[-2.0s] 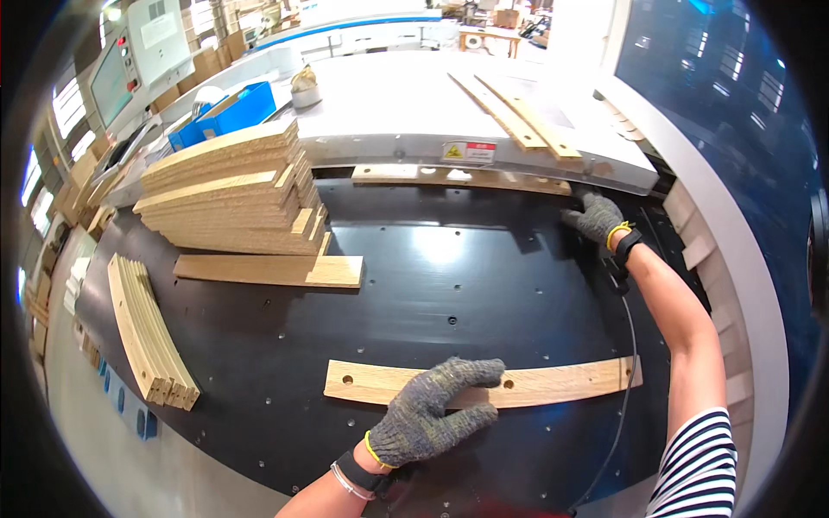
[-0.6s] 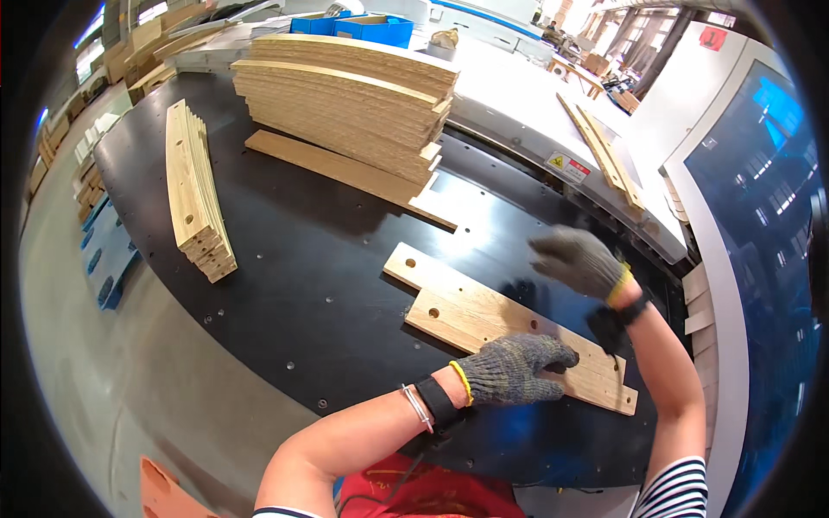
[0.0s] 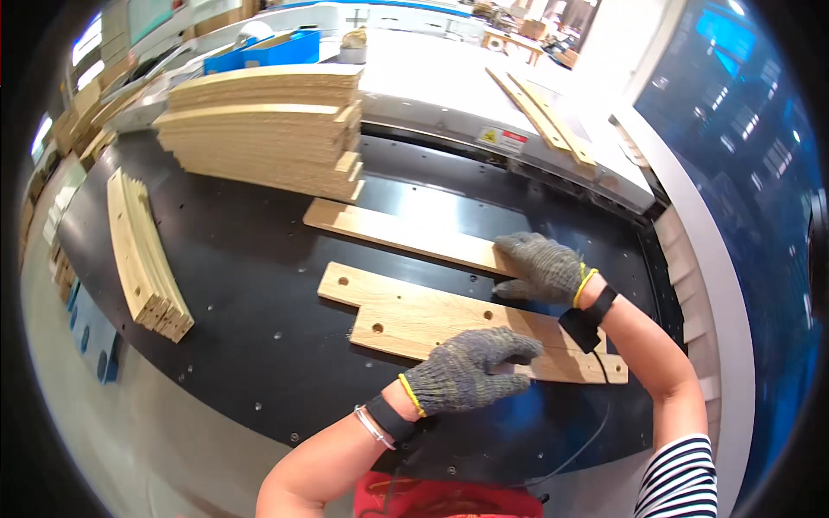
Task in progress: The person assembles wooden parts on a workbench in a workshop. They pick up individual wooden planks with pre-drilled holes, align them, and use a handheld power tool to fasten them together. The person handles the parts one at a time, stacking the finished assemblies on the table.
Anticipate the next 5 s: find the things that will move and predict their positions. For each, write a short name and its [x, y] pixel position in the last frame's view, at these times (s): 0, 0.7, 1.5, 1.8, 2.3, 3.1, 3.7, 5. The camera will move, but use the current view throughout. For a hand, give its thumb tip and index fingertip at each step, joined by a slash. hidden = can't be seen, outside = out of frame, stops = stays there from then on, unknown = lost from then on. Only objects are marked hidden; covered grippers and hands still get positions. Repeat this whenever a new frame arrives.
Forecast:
wooden plank with drilled holes: [490, 355] [496, 358] [505, 359] [501, 358] [498, 358] [491, 352] [482, 348] [506, 349]
wooden plank with drilled holes: [466, 311] [466, 311] [466, 311] [466, 311] [466, 311] [472, 312] [483, 311] [512, 318]
light wooden plank: [425, 240] [566, 198] [585, 196] [587, 196] [585, 195] [586, 199] [586, 199] hidden
left hand: [523, 382]/[533, 349] [518, 388]/[530, 357] [514, 393]/[527, 361] [511, 395]/[526, 362] [512, 391]/[528, 359] [516, 381]/[528, 348] [510, 357]/[517, 323] [475, 306]/[482, 281]
right hand: [505, 284]/[507, 244] [545, 224]/[558, 226] [553, 197]/[570, 198] [551, 198]/[573, 200] [552, 198]/[576, 201] [531, 315]/[529, 266] [533, 318]/[543, 292] [478, 367]/[490, 314]

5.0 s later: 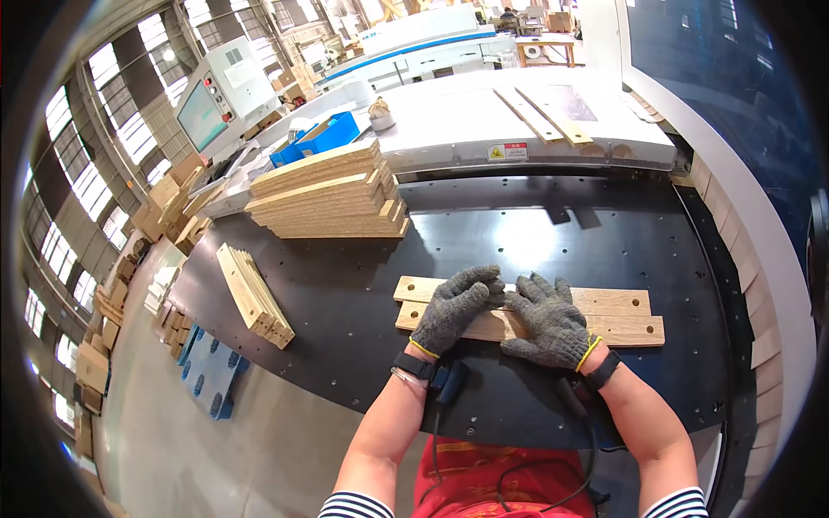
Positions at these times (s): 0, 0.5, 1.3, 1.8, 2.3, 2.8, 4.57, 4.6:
left hand: [481, 290]/[493, 271] [484, 293]/[495, 273] [492, 299]/[501, 277] [495, 302]/[504, 279] [497, 301]/[505, 280] [497, 303]/[506, 279] [511, 311]/[519, 290] [511, 312]/[519, 291]

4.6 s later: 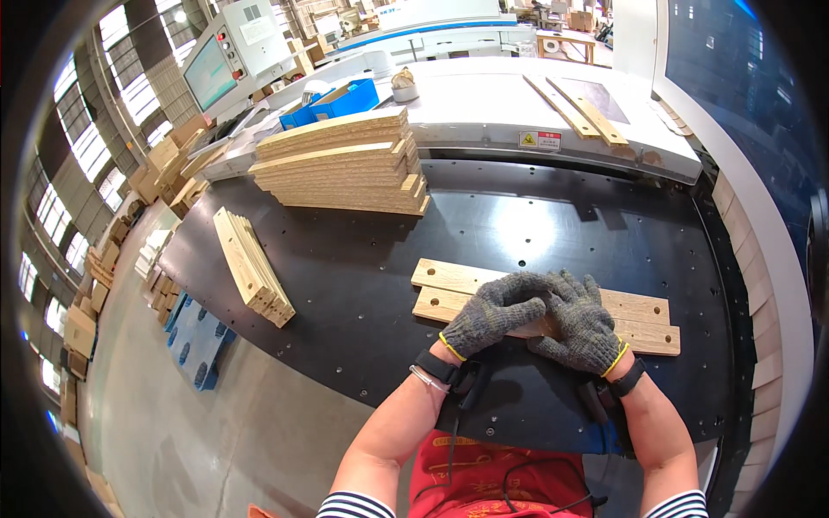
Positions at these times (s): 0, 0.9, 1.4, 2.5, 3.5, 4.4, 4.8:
left hand: [542, 308]/[550, 286] [546, 312]/[552, 288] [546, 313]/[554, 289] [547, 315]/[553, 290] [547, 319]/[553, 290] [550, 323]/[555, 291] unknown

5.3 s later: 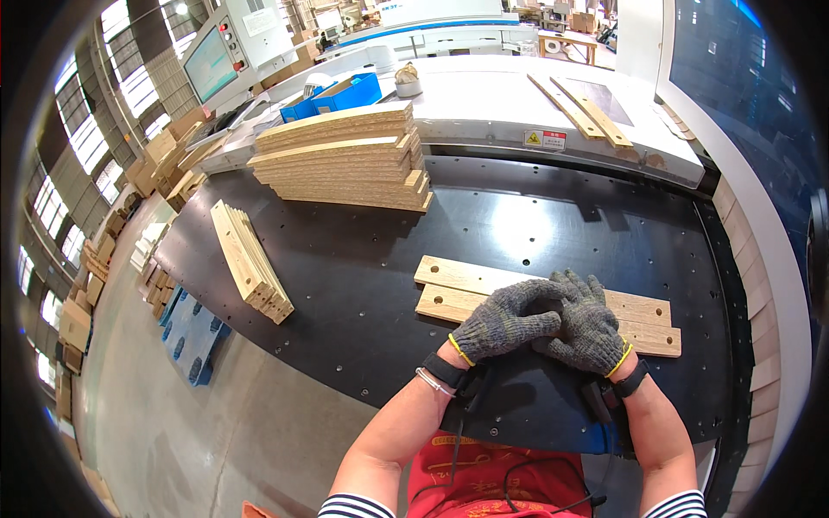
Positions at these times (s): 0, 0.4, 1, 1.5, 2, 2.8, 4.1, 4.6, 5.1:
left hand: [555, 324]/[559, 291] [555, 323]/[559, 291] [556, 324]/[559, 290] [556, 323]/[559, 291] [556, 324]/[560, 291] [534, 296]/[538, 273] [440, 250]/[427, 243] [475, 247]/[457, 232] [539, 275]/[532, 263]

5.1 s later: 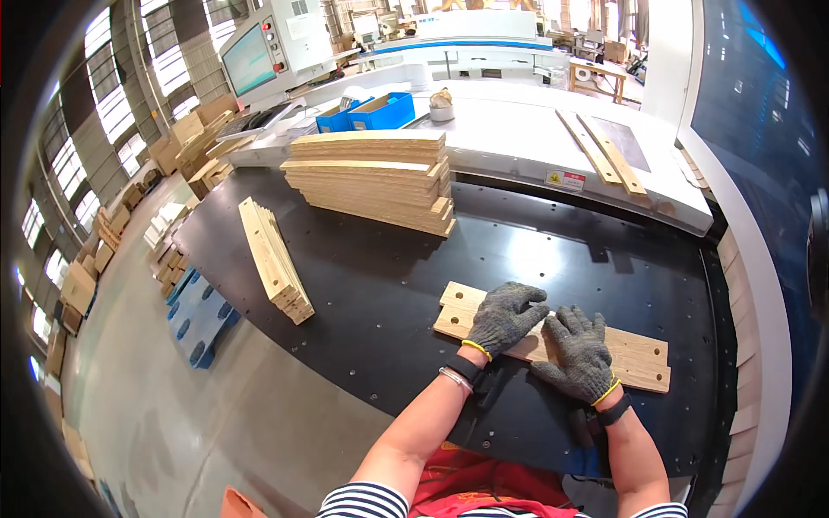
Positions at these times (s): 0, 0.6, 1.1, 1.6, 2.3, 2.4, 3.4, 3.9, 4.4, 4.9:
light wooden plank: hidden hidden hidden [552, 195] [552, 195] [552, 195] [549, 277] [507, 289] [491, 285] [520, 293]
light wooden plank: [355, 164] [355, 164] [355, 164] [355, 164] [355, 164] [355, 164] [355, 164] [354, 163] [346, 166] [523, 207]
left hand: [543, 307]/[539, 296] [542, 306]/[538, 298] [543, 305]/[540, 298] [541, 307]/[539, 298] [548, 316]/[543, 307] [549, 317]/[544, 307] [550, 316]/[540, 287] [562, 322]/[549, 296] stops
right hand: [533, 367]/[552, 320] [534, 367]/[553, 320] [534, 367]/[553, 321] [535, 366]/[553, 320] [617, 260]/[635, 245] [621, 251]/[640, 238] [603, 310]/[602, 289] [424, 188]/[419, 161] [414, 185]/[413, 164] [632, 283]/[632, 248]

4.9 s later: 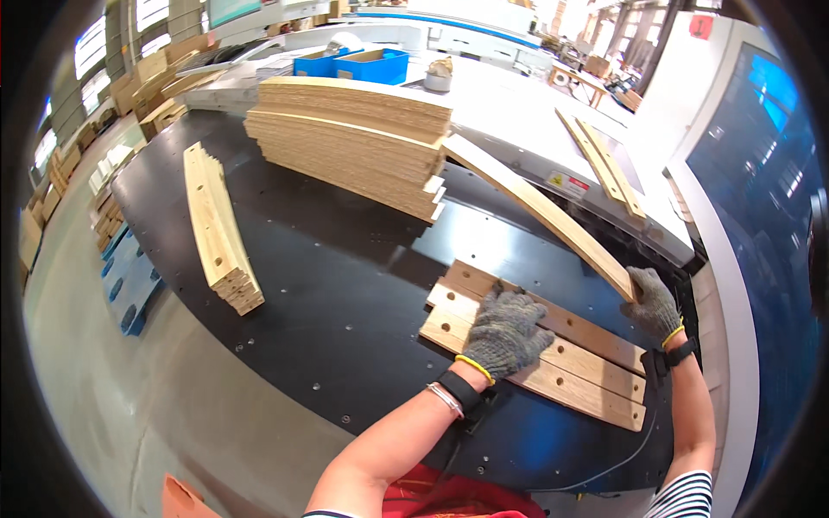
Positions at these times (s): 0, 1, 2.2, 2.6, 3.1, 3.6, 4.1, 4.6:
light wooden plank: [551, 316] [594, 305] [594, 310] [592, 310] [573, 309] [541, 312] [534, 315] [527, 316]
light wooden plank: [547, 211] [612, 224] [651, 240] [656, 242] [642, 251] stops
left hand: [548, 338]/[539, 311] [533, 344]/[535, 317] [532, 344]/[535, 317] [530, 344]/[532, 316] [544, 342]/[541, 314] [549, 341]/[541, 309] [542, 336]/[536, 316] [546, 331]/[540, 313]
right hand: [623, 305]/[627, 270] [568, 226]/[582, 231] [607, 239]/[618, 241] [602, 238]/[613, 242] [603, 258]/[621, 267] [436, 220]/[451, 195] [403, 248]/[422, 220] [391, 190]/[428, 141]

